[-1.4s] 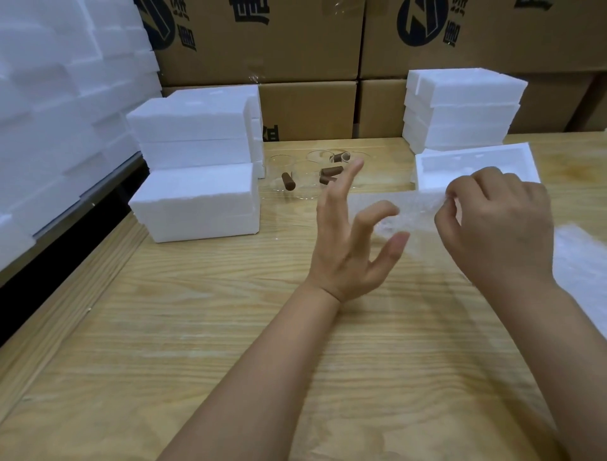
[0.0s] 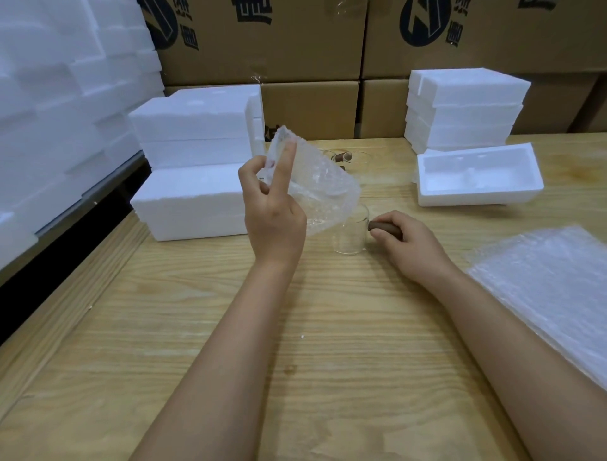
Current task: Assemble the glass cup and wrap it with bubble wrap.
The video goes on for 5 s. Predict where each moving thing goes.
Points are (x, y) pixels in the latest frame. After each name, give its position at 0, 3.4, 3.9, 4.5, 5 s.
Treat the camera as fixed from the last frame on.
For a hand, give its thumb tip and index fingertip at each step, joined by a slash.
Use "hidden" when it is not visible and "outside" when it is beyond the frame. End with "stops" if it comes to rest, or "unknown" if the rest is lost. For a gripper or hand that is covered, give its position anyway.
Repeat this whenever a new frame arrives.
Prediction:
bubble wrap bag: (316, 183) (386, 213) (388, 222) (382, 221) (377, 184)
glass cup with wooden handle: (351, 230) (360, 204) (356, 212) (336, 203) (332, 207)
left hand: (272, 199)/(285, 142) (375, 221)/(366, 205) (357, 201)/(345, 198) (349, 202)/(342, 196) (345, 209)/(342, 193)

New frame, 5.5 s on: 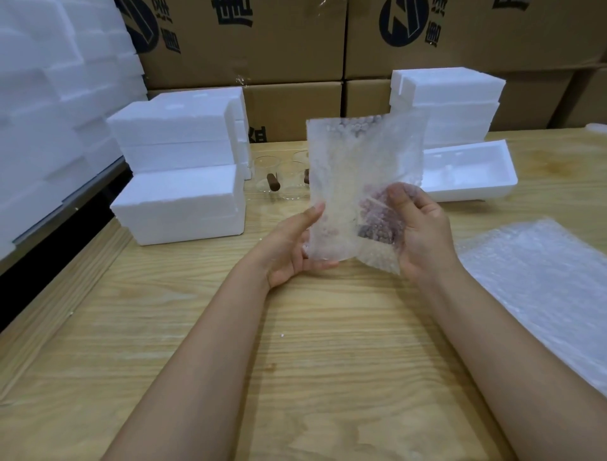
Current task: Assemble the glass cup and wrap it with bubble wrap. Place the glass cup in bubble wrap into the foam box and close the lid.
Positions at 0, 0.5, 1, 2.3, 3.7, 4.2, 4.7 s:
bubble wrap bag: (360, 185) (348, 210) (359, 231) (355, 225) (298, 214) (294, 211) (293, 219)
glass cup with wooden handle: (337, 226) (345, 233) (356, 236) (353, 230) (296, 215) (293, 212) (293, 220)
white foam box base: (462, 171) (462, 171) (462, 171) (462, 171) (462, 171) (453, 171) (381, 227)
left hand: (336, 201)/(335, 215) (334, 225)/(342, 203) (367, 221)/(361, 214) (355, 226)/(359, 188) (313, 229)/(281, 191) (303, 203)/(260, 166) (314, 204)/(318, 189)
right hand: (387, 186)/(385, 190) (344, 212)/(357, 203) (350, 224)/(352, 210) (361, 232)/(356, 205) (356, 189)/(363, 175) (434, 201)/(416, 187) (342, 259)/(325, 240)

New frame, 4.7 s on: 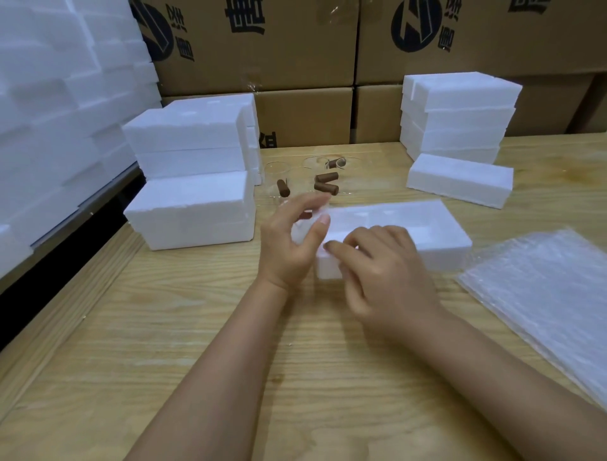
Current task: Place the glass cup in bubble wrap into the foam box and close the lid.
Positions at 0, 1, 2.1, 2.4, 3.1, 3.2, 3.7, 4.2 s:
bubble wrap bag: (303, 226) (309, 218) (337, 207) (343, 204) (339, 201) (344, 200) (344, 250) (341, 256)
glass cup with wooden handle: (303, 227) (307, 219) (335, 209) (340, 206) (337, 201) (342, 201) (343, 250) (341, 257)
white foam box base: (394, 238) (377, 281) stops
left hand: (325, 212)/(329, 197) (287, 211)/(294, 214) (321, 182)/(321, 201) (319, 192)/(331, 191) (316, 230)/(316, 182) (323, 225)/(319, 175) (318, 262)/(326, 232) (316, 276)/(323, 250)
right hand: (353, 268)/(335, 248) (330, 227)/(330, 214) (378, 193)/(372, 225) (379, 189)/(377, 217) (390, 212)/(373, 197) (394, 202)/(377, 200) (389, 243)/(390, 240) (378, 264)/(381, 256)

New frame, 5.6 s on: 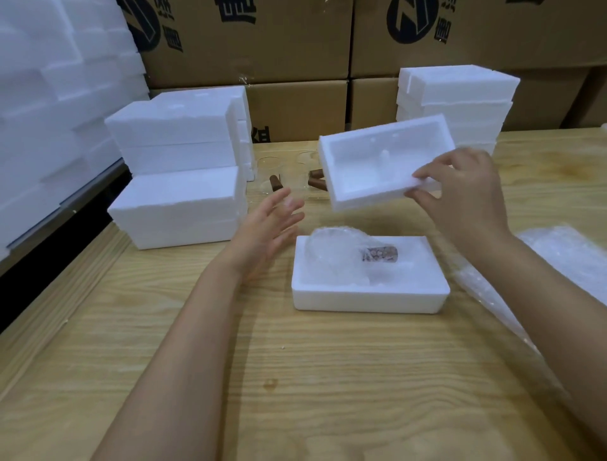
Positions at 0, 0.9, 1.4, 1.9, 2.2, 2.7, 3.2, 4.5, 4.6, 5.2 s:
white foam box base: (370, 275) (370, 275) (370, 275) (370, 275) (370, 275) (370, 275) (369, 296) (369, 295) (368, 295) (361, 258)
white foam box lid: (389, 162) (385, 195) (375, 235) (380, 244) (381, 244) (378, 247) (378, 245) (372, 245) (372, 245) (363, 215)
left hand: (293, 199)/(292, 189) (311, 227)/(311, 181) (305, 249)/(309, 214) (297, 261)/(313, 224) (295, 252)/(321, 222) (303, 260)/(319, 224) (316, 257)/(321, 227) (316, 307)/(314, 217) (313, 306)/(314, 219) (300, 261)/(308, 209)
right hand: (412, 186)/(421, 175) (460, 164)/(428, 156) (429, 251)/(417, 201) (433, 269)/(416, 222) (432, 276)/(418, 225) (428, 284)/(418, 229) (425, 274)/(415, 228) (410, 320)/(412, 223) (409, 313)/(412, 223) (424, 276)/(401, 196)

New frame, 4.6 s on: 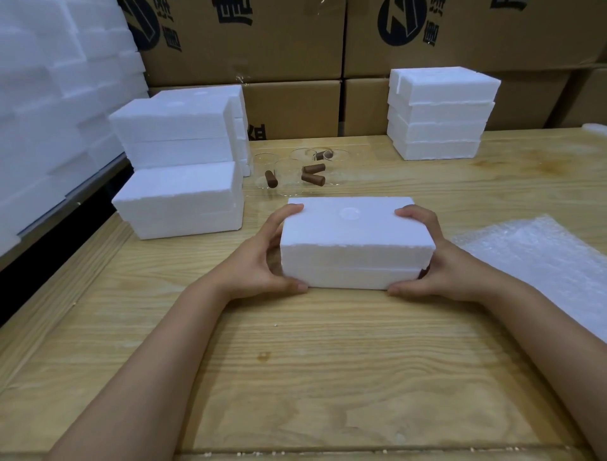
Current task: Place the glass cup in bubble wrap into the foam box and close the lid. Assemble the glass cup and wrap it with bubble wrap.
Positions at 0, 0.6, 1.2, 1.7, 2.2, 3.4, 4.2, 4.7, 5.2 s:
white foam box base: (354, 278) (346, 243) (230, 190) (168, 181) stops
white foam box lid: (357, 232) (348, 204) (235, 142) (164, 144) (162, 139) stops
glass cup with wooden handle: (290, 180) (290, 180) hidden hidden hidden (289, 180) (317, 210) (309, 222) (320, 220)
left hand: (304, 290)/(305, 209) (291, 246)/(299, 200) (175, 167)/(161, 119) (120, 165)/(111, 127) (125, 163)/(113, 123) (298, 221)/(308, 224) (312, 220)/(288, 193) (333, 232)/(307, 197) (339, 243)/(313, 197)
right hand: (391, 295)/(394, 213) (401, 257)/(384, 188) (279, 208)/(283, 120) (204, 190)/(206, 101) (200, 188)/(217, 101) (316, 171)/(329, 172) (357, 199)/(353, 200) (353, 215)/(347, 212) (369, 212)/(359, 207)

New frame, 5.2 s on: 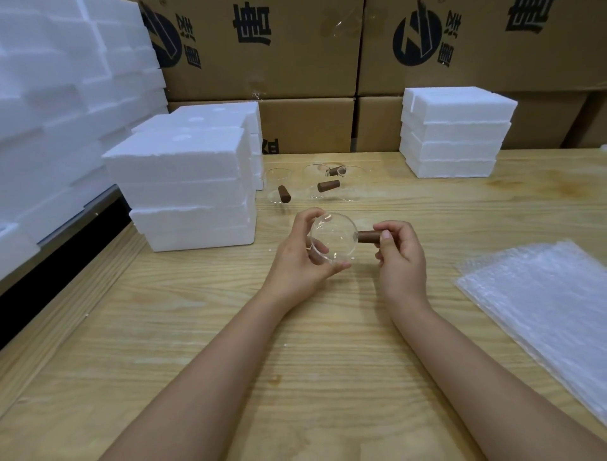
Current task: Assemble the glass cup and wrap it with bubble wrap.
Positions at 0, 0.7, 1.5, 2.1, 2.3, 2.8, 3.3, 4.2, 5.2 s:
glass cup with wooden handle: (333, 238) (344, 251) (326, 242) (339, 250) (335, 247) (324, 238) (332, 225) (336, 245) (323, 236)
left hand: (353, 263)/(327, 215) (336, 269)/(342, 226) (344, 264)/(327, 216) (346, 267)/(342, 222) (337, 265)/(333, 221) (343, 261)/(323, 217) (350, 266)/(297, 182) (348, 262)/(340, 215) (341, 257)/(326, 209)
right hand: (384, 232)/(374, 227) (333, 223)/(360, 237) (336, 246)/(341, 234) (328, 223)/(353, 239) (309, 245)/(351, 233) (332, 259)/(340, 226) (377, 218)/(376, 217) (347, 215)/(358, 230) (327, 249)/(336, 223)

